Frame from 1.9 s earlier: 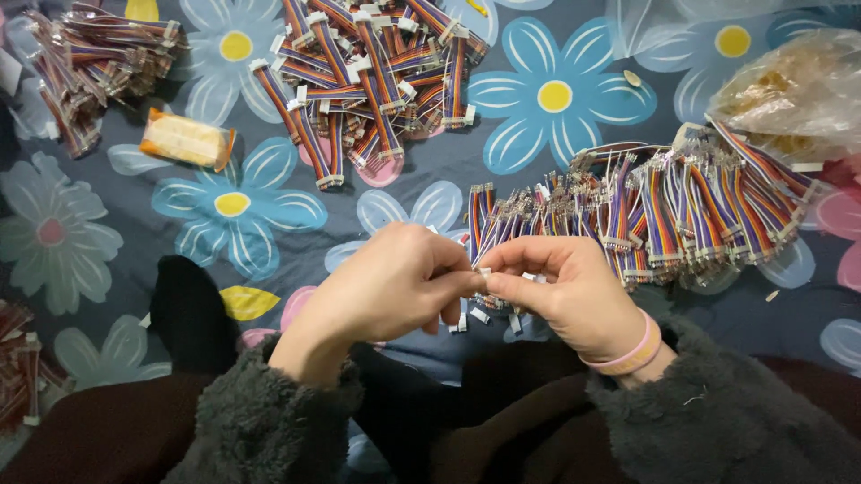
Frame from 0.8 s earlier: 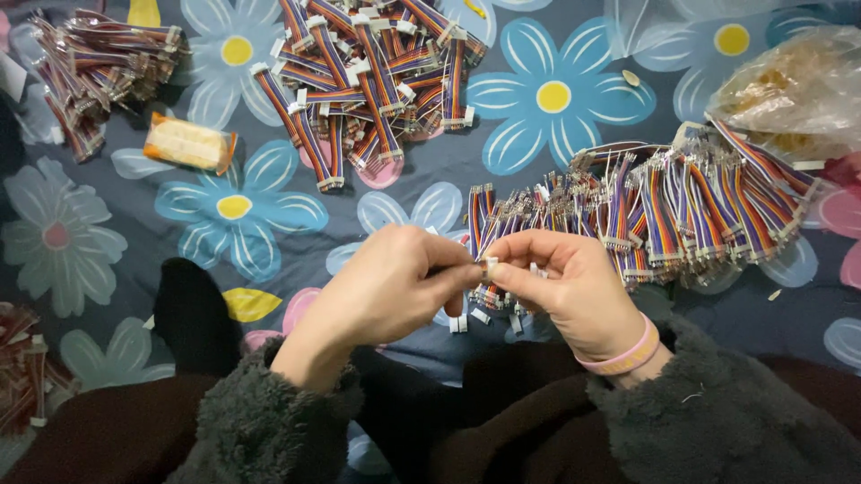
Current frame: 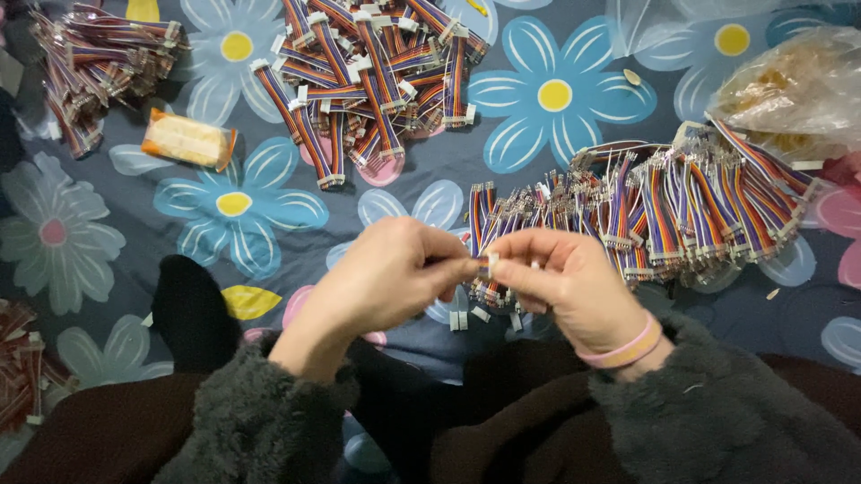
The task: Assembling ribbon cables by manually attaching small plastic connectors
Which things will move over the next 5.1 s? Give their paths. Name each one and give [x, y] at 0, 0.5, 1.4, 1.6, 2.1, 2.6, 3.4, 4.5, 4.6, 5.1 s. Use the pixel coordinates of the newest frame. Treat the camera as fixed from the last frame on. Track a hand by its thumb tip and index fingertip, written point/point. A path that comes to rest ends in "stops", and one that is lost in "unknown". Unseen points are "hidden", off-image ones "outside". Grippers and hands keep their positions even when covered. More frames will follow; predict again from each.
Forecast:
multicolored ribbon cable: [479, 266] [435, 89] stops
multicolored ribbon cable: hidden hidden [598, 274] [529, 274] [516, 267] [490, 248] [521, 265] [519, 275] stops
small white plastic connector: [492, 263] [415, 50] stops
left hand: [464, 271]/[458, 296] [571, 281]/[522, 288] [589, 267]/[570, 285] [533, 269]/[519, 285] [525, 260]/[493, 272] [475, 201]/[503, 196] [533, 251]/[541, 256] [495, 262]/[508, 270] stops
right hand: [494, 272]/[490, 259] [604, 175]/[588, 177] [630, 177]/[621, 197] [527, 311]/[541, 326] [519, 295]/[510, 314] [499, 294]/[499, 314] [534, 214]/[519, 224] [525, 239]/[495, 231] [525, 243]/[508, 233] [522, 256]/[499, 254]

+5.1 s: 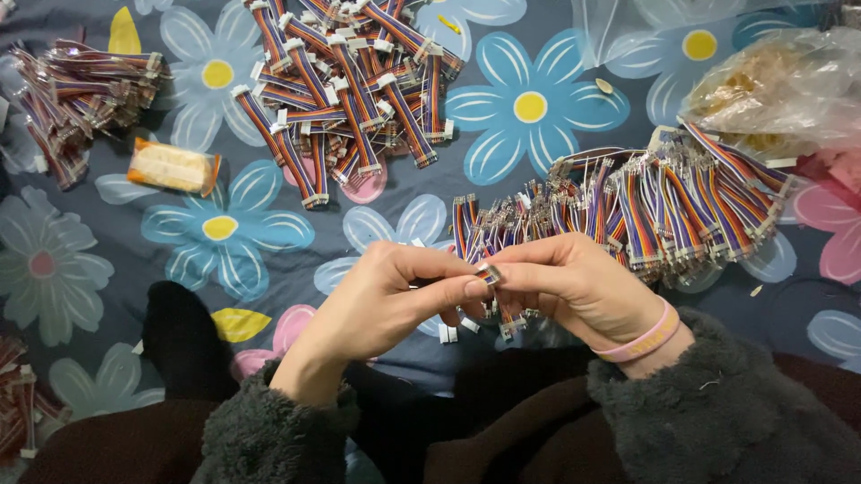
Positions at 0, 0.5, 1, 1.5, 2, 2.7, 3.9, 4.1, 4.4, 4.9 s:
multicolored ribbon cable: [502, 294] [494, 297] [484, 299] [479, 300] [467, 292] [467, 273] [424, 115] stops
multicolored ribbon cable: hidden hidden hidden hidden hidden hidden [514, 286] [517, 295] [497, 232] [482, 224]
small white plastic connector: [483, 268] [489, 276] [490, 282] [486, 283] [477, 282] [477, 266] [388, 90] stops
left hand: [478, 290]/[489, 294] [471, 299]/[474, 314] [466, 297]/[465, 317] [467, 302]/[461, 324] [466, 292]/[449, 318] [464, 290]/[465, 308] [527, 285]/[496, 291] [519, 281]/[500, 299] [514, 267]/[523, 251] [497, 256]/[506, 258]
right hand: [502, 275]/[480, 274] [507, 281]/[483, 269] [512, 283]/[486, 272] [505, 286]/[483, 272] [487, 289]/[476, 280] [490, 277]/[478, 265] [540, 231]/[530, 239] [527, 284]/[534, 313] [507, 288]/[498, 303] [500, 278]/[507, 311]

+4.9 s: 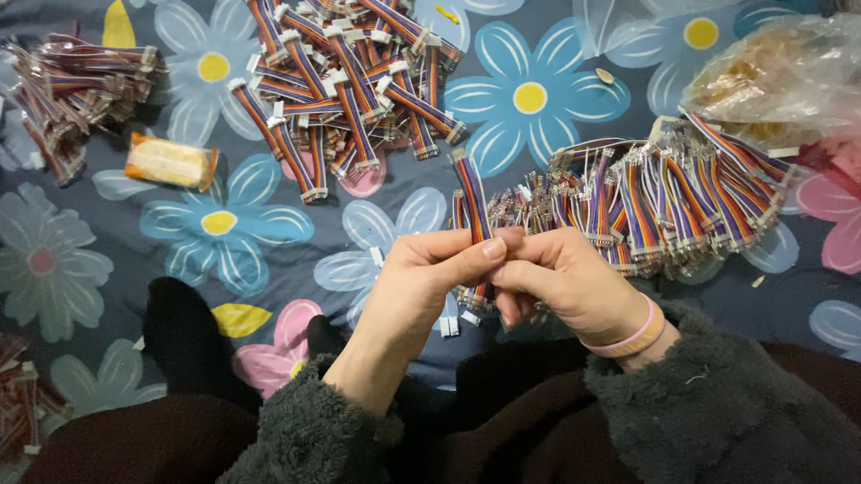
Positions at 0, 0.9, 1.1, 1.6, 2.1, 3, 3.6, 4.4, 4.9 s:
multicolored ribbon cable: [475, 218] [474, 294] [472, 304] [479, 259] [502, 292] [479, 286] [476, 281] [464, 278] [463, 269]
small white plastic connector: hidden hidden hidden [491, 250] [490, 266] [490, 271] [488, 274] [472, 271] [473, 261]
left hand: [490, 250]/[499, 252] [508, 274]/[510, 297] [496, 281]/[512, 294] [464, 258]/[482, 251] [486, 299]/[494, 307] [465, 290]/[467, 308] [466, 292]/[459, 313] [455, 286]/[453, 309] [446, 273]/[453, 299]
right hand: [493, 272]/[501, 304] [507, 238]/[499, 267] [491, 253]/[482, 260] [512, 259]/[479, 190] [504, 278]/[475, 242] [507, 272]/[486, 257] [501, 273]/[485, 264] [475, 278]/[472, 262] [475, 265]/[472, 249]

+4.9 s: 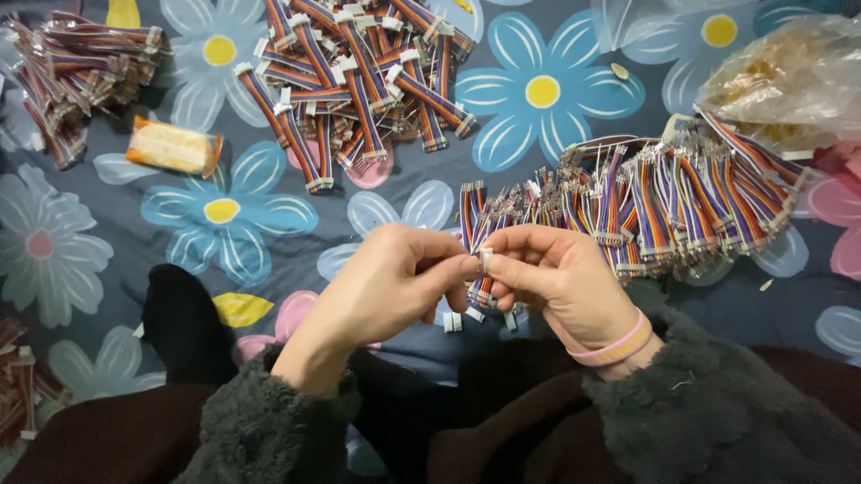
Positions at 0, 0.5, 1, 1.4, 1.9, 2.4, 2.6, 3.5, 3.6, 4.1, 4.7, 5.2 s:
multicolored ribbon cable: [476, 265] [471, 264] [472, 260] [484, 243] [480, 239] [486, 242] [487, 242] [334, 127] stops
small white plastic connector: [486, 257] [483, 260] [484, 259] [500, 241] [504, 242] [503, 242] [505, 242] [344, 94] stops
handful of white plastic connectors: hidden hidden hidden hidden hidden hidden hidden [434, 285] [443, 287] [441, 258] [467, 285] [503, 373]
left hand: [460, 268]/[466, 294] [455, 272]/[448, 296] [463, 259]/[459, 274] [473, 242]/[478, 247] [468, 239]/[465, 230] [482, 251]/[480, 235] [478, 249]/[479, 234] [452, 325]/[459, 237] [459, 305]/[465, 249] [430, 270]/[415, 269] [467, 295]/[443, 293] [549, 240]/[532, 231]
right hand: [489, 261]/[486, 245] [486, 263]/[483, 249] [483, 262]/[481, 247] [501, 245]/[500, 232] [511, 248]/[502, 234] [510, 247]/[501, 233] [511, 249]/[501, 234] [502, 249]/[492, 248] [499, 251]/[489, 247] [502, 229]/[489, 226] [457, 260]/[452, 289] [467, 322]/[475, 404]

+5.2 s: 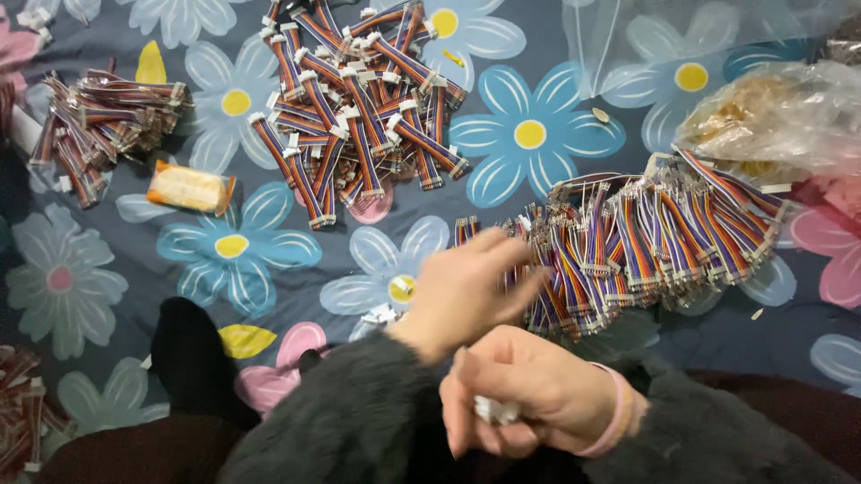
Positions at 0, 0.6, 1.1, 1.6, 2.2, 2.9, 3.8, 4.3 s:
multicolored ribbon cable: hidden [557, 223] [499, 234] [473, 221] [464, 285] [514, 289] [485, 291] [483, 291]
handful of white plastic connectors: [495, 410] [533, 330] [558, 279] [551, 278] [556, 269] [564, 269] [520, 287] [524, 294]
left hand: [540, 274]/[523, 264] [537, 256]/[517, 285] [497, 275]/[482, 273] [493, 265]/[516, 266] [474, 249]/[502, 252] [503, 279]/[500, 298] [475, 291]/[486, 303] [473, 295]/[483, 302]
right hand: [460, 359]/[468, 441] [546, 232]/[526, 270] [506, 268]/[514, 309] [509, 278]/[507, 298] [509, 270]/[491, 271] [510, 259]/[498, 259] [500, 275]/[477, 266] [507, 264]/[479, 266]

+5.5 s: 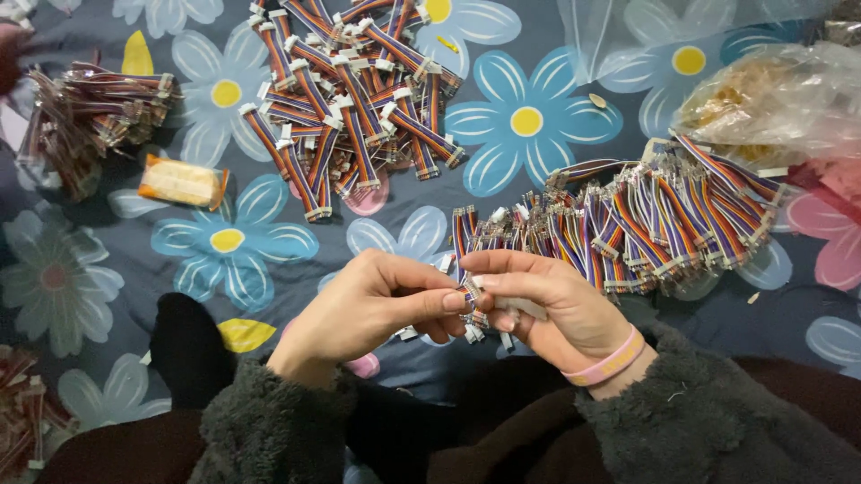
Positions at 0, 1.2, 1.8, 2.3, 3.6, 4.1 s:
multicolored ribbon cable: [468, 304] [465, 305] [461, 300] [457, 304] [451, 302] hidden
handful of white plastic connectors: [518, 307] [520, 284] [521, 281] [518, 280] [510, 291] hidden
left hand: [458, 303]/[469, 312] [452, 304]/[453, 323] [447, 298]/[445, 316] [443, 300]/[440, 320] [443, 309]/[440, 324] [428, 296]/[429, 308]
right hand: [492, 282]/[468, 266] [487, 287]/[469, 272] [489, 288]/[469, 275] [481, 297]/[468, 283] [460, 304]/[456, 286] [529, 268]/[511, 271]

